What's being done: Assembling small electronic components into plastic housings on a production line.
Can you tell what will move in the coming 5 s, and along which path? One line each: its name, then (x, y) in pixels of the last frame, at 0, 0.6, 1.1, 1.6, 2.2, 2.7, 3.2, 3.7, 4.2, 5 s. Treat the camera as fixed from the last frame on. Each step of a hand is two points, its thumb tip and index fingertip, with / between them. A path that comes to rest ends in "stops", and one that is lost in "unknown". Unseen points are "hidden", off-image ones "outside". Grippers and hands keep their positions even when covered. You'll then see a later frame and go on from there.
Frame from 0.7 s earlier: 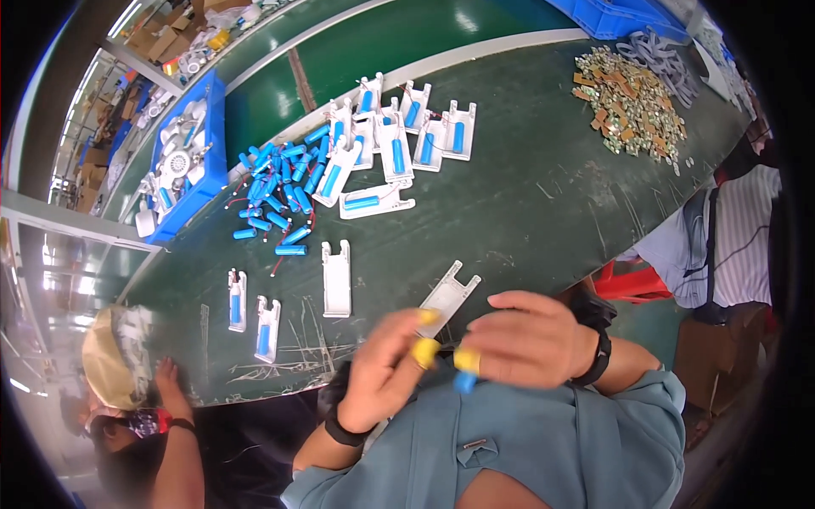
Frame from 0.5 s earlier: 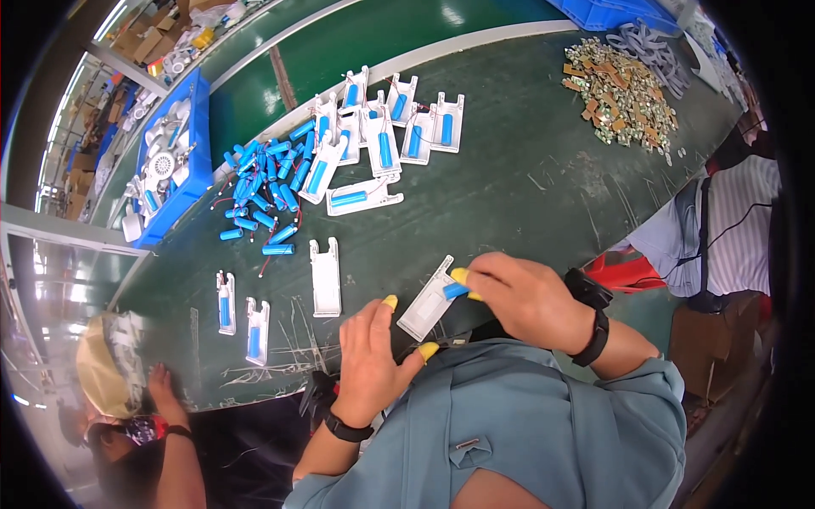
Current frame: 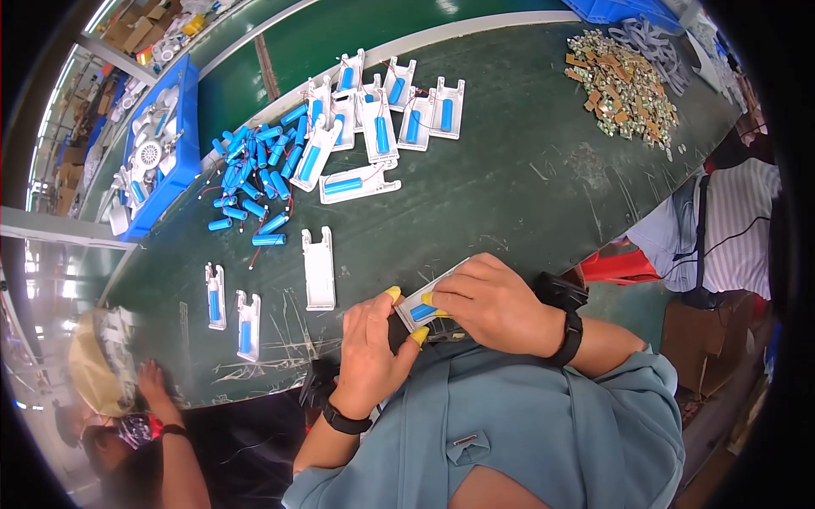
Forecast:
white plastic housing: (429, 296) (413, 282) (340, 107) stops
blue cylindrical battery: (425, 309) (403, 291) hidden hidden hidden hidden hidden hidden hidden hidden
white plastic housing: (318, 270) (318, 270) (318, 270) (385, 258) (438, 245) (438, 245) (446, 287) (442, 292) (434, 313) (289, 133)
blue cylindrical battery: (269, 239) (269, 239) (269, 239) (269, 239) (283, 280) (456, 309) (455, 294) (440, 301) (419, 321) (289, 143)
left hand: (416, 334)/(394, 291) (387, 318)/(371, 274) (265, 280)/(247, 261) (348, 291)/(332, 259) (282, 292)/(269, 261) (421, 328)/(424, 277) (422, 316)/(417, 276) unknown
right hand: (453, 314)/(435, 303) (480, 299)/(465, 265) (488, 302)/(472, 276) (468, 319)/(450, 298) (475, 318)/(461, 291) (478, 319)/(462, 295) (479, 294)/(466, 279) (463, 302)/(453, 296) (511, 280)/(505, 251) (480, 454)/(393, 431)

